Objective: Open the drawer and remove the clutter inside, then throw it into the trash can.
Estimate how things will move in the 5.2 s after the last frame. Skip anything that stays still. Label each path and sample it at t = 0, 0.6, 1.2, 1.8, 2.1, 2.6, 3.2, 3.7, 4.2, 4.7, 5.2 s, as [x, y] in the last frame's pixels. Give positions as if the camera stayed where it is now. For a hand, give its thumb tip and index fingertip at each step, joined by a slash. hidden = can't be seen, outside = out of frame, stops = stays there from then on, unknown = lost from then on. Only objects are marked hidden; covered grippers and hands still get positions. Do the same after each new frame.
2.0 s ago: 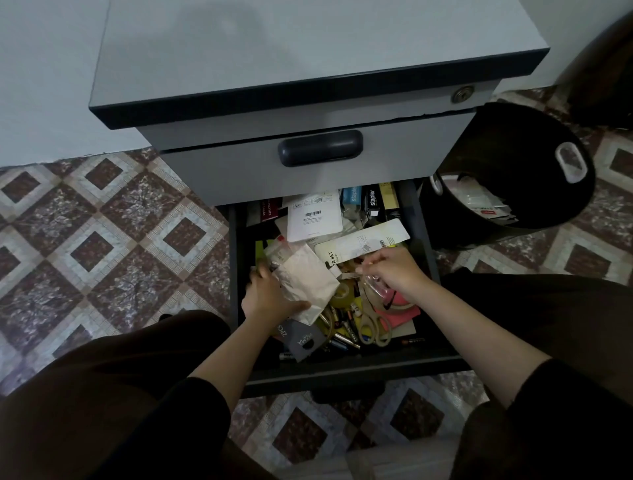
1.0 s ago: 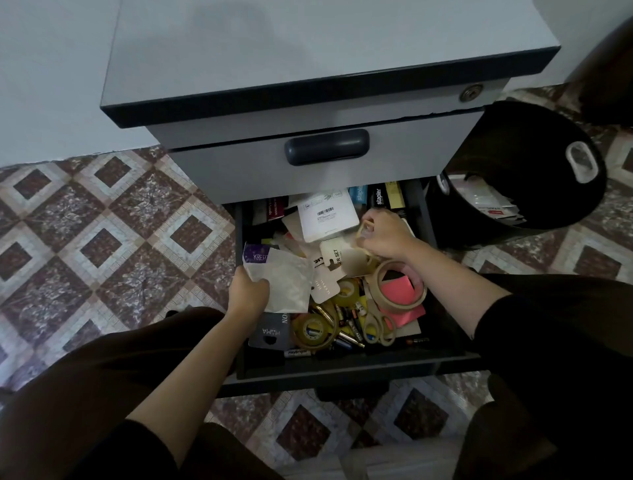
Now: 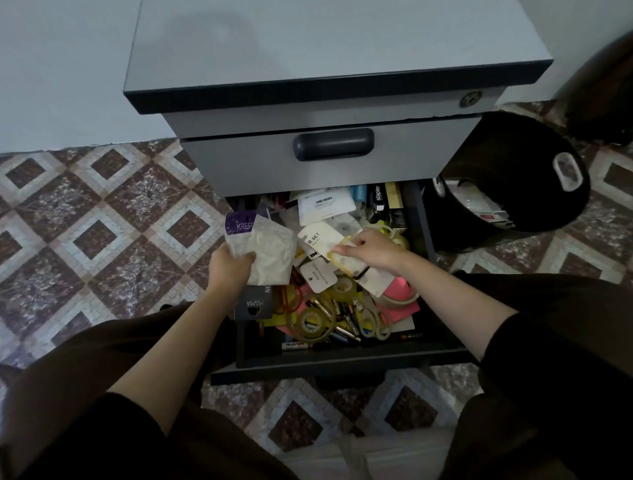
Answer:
bunch of white, purple and grey wrappers: [263, 255] [254, 256] [261, 268] [364, 271] [454, 249] [511, 195] [521, 191] hidden hidden hidden hidden
long white and yellow packaging card: [345, 257] [310, 270] [329, 275] [453, 252] [567, 228] [616, 216] [574, 213] [509, 178] [515, 205] hidden hidden
left hand: [250, 250]/[248, 244] [239, 255]/[242, 248] [238, 268]/[242, 255] [346, 268]/[330, 240] [435, 241]/[435, 223] [494, 187]/[496, 190] [514, 173]/[496, 183] [465, 197]/[464, 202] [432, 210]/[430, 217] [327, 272]/[327, 280] [298, 264]/[300, 260]
right hand: [330, 246]/[357, 249] [305, 282]/[319, 252] [313, 278]/[325, 253] [440, 237]/[445, 202] [566, 202]/[565, 174] [631, 188]/[629, 178] [587, 189]/[591, 186] [526, 148]/[521, 166] [502, 174]/[506, 183] [399, 249]/[392, 256] [333, 237]/[340, 250]

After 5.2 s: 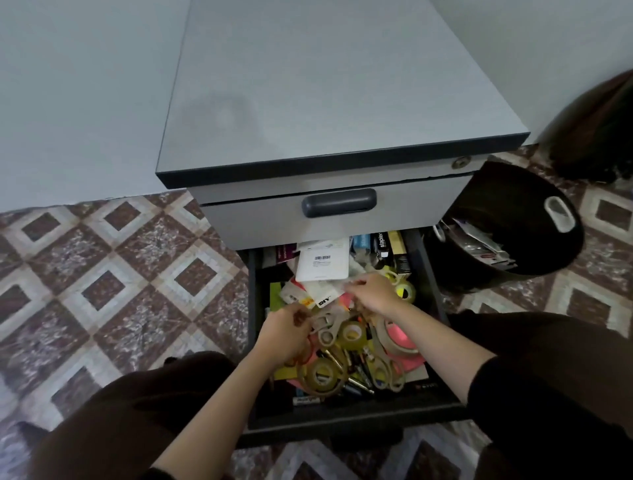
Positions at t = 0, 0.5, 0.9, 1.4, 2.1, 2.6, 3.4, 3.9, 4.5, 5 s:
white stapler set card: [323, 258] [324, 258] [324, 262] [325, 265] [326, 298] [321, 307] [316, 319] [312, 347] [318, 325] [318, 325]
small red and white DIY packet: [296, 295] [296, 295] [296, 295] [308, 307] [328, 364] [314, 387] stops
clear packet with maroon label: [284, 253] [284, 253] [284, 253] [284, 253] [284, 253] [284, 253] [293, 257] [301, 276] [297, 266] [298, 272]
clear wrapper with white DIY header: [324, 294] [324, 294] [324, 294] [330, 307] [345, 344] [348, 350] [346, 357] stops
left hand: [308, 315]/[310, 310] [296, 290]/[288, 278] [306, 269]/[284, 272] [314, 276]/[302, 289] [323, 329]/[320, 342] [301, 332]/[290, 340] [317, 277]/[318, 255] [324, 320]/[331, 300] [313, 278]/[318, 282] [363, 265]/[365, 244]
right hand: [341, 285]/[348, 298] [333, 261]/[345, 268] [330, 270]/[342, 272] [330, 279]/[340, 278] [338, 319]/[346, 313] [353, 321]/[365, 322] [363, 265]/[373, 231] [376, 278]/[375, 249] [371, 257]/[390, 244] [379, 267]/[386, 266]

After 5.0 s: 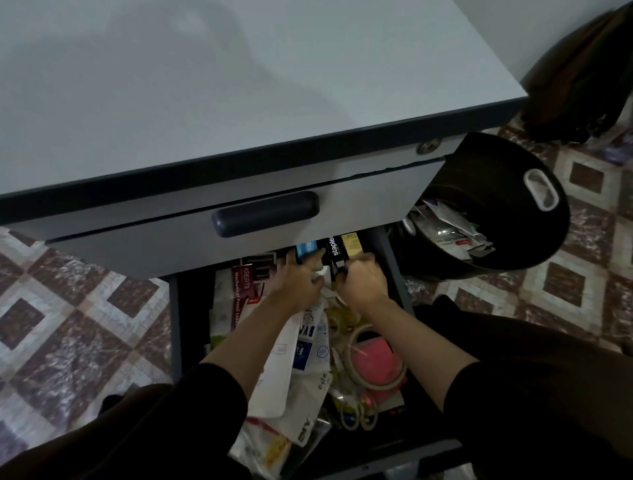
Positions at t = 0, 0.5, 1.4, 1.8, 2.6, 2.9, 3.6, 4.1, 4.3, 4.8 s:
small blue stapler box: [308, 250] [311, 254] [275, 269] [292, 285] [311, 322] [321, 330] [316, 404] [339, 320] [344, 325] [347, 328]
black stapler box with yellow flap: [339, 251] [339, 249] [313, 264] [320, 260] [350, 269] [383, 290] [387, 330] [408, 302] [405, 300] [406, 305]
long red and white packaging card: hidden hidden [297, 270] [297, 270] [297, 270] [297, 270] [297, 270] [324, 332] stops
left hand: [321, 273]/[322, 245] [313, 268]/[306, 269] [287, 279]/[268, 253] [292, 292]/[288, 267] [293, 320]/[299, 291] [305, 329]/[310, 298] [292, 409]/[292, 346] [331, 333]/[315, 327] [341, 338]/[326, 331] [340, 345]/[311, 301]
right hand: [340, 273]/[349, 269] [336, 260]/[346, 265] [342, 279]/[346, 271] [307, 279]/[341, 255] [350, 294]/[366, 272] [372, 313]/[387, 295] [376, 357]/[389, 338] [392, 320]/[403, 309] [388, 315]/[399, 303] [392, 322]/[399, 306]

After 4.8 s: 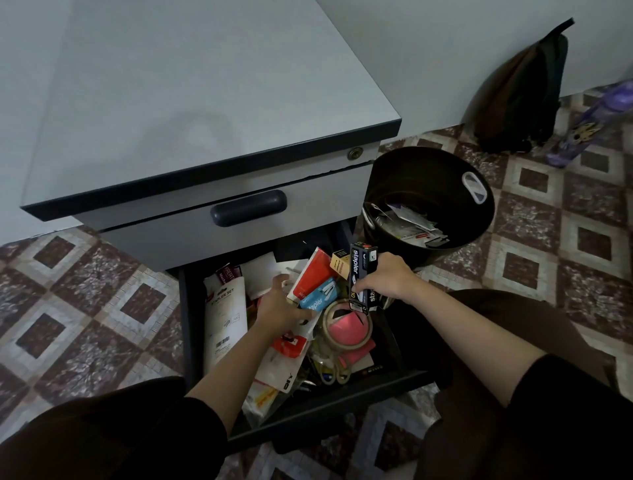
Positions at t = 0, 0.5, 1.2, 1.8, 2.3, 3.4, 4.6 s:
small blue stapler box: [318, 298] [298, 301] [382, 227] [399, 210] [440, 232] stops
black stapler box with yellow flap: [363, 276] [355, 264] [456, 208] [492, 228] [483, 228] [389, 210] [389, 210]
long red and white packaging card: [302, 302] [285, 307] [376, 229] [397, 209] [428, 206] [408, 226] [408, 226]
left hand: [315, 313]/[291, 282] [297, 320]/[285, 310] [391, 243]/[374, 232] [418, 212]/[401, 206] [447, 198]/[428, 206] [380, 240]/[381, 242] [226, 351]/[221, 328]
right hand: [351, 288]/[359, 279] [341, 286]/[349, 272] [477, 220]/[485, 209] [519, 219]/[522, 210] [499, 208]/[502, 206] [424, 201]/[428, 210] [292, 313]/[313, 297]

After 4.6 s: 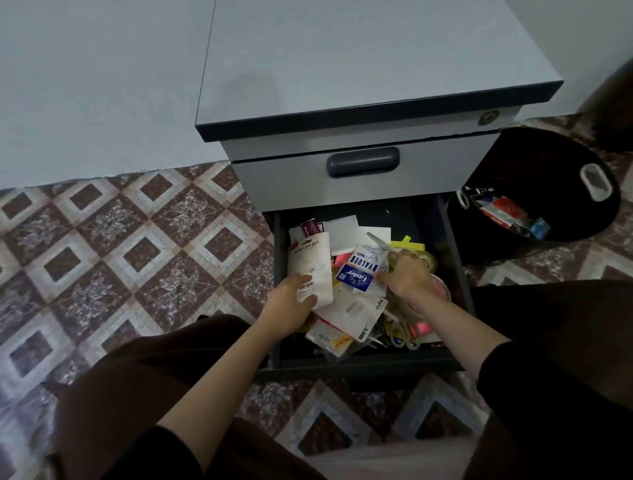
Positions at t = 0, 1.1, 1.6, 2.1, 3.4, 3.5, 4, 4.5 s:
white stapler set card: [310, 270] [330, 293] [334, 298] [333, 300] [344, 305] [345, 304] [334, 295] [317, 284]
blue and white Faster value pack wrapper: [362, 268] [360, 256] [351, 246] [377, 245] [388, 262] [391, 263] [393, 250] [404, 241]
clear wrapper with white DIY header: [354, 312] [373, 312] [377, 306] [377, 305] [386, 305] [387, 303] [376, 308] [360, 285]
left hand: [314, 292]/[309, 272] [341, 293]/[296, 272] [343, 299]/[305, 277] [345, 301]/[312, 282] [358, 304]/[335, 295] [358, 301]/[335, 292] [341, 289]/[335, 286] [315, 278]/[319, 273]
right hand: [372, 274]/[393, 264] [367, 258]/[379, 256] [357, 259]/[378, 261] [392, 265]/[385, 261] [394, 261]/[399, 264] [402, 260]/[403, 262] [413, 254]/[432, 235] [425, 245]/[435, 233]

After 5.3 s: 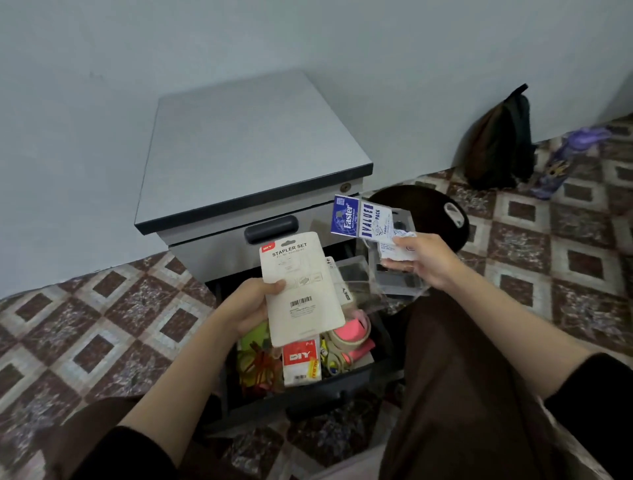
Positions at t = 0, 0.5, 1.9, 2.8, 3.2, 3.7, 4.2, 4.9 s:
white stapler set card: [301, 288] [369, 235] [404, 238] stops
blue and white Faster value pack wrapper: [371, 223] [453, 170] [455, 215] [389, 244] stops
small red and white DIY packet: [302, 360] [302, 360] [302, 360] [302, 360] [302, 360] [302, 360] [302, 360] [302, 347]
clear wrapper with white DIY header: [346, 285] [430, 244] [425, 242] hidden hidden hidden hidden hidden
left hand: [286, 285]/[296, 278] [364, 227]/[366, 222] [397, 222]/[393, 226] [360, 231]/[366, 238] [297, 272]/[307, 280] [240, 315]/[248, 321] [240, 313]/[246, 316] [252, 303]/[256, 307]
right hand: [391, 243]/[384, 242] [479, 194]/[468, 193] [476, 216]/[474, 221] [427, 221]/[433, 235] [363, 250]/[366, 254] [330, 296]/[329, 301] [290, 354]/[297, 313] [305, 341]/[305, 334]

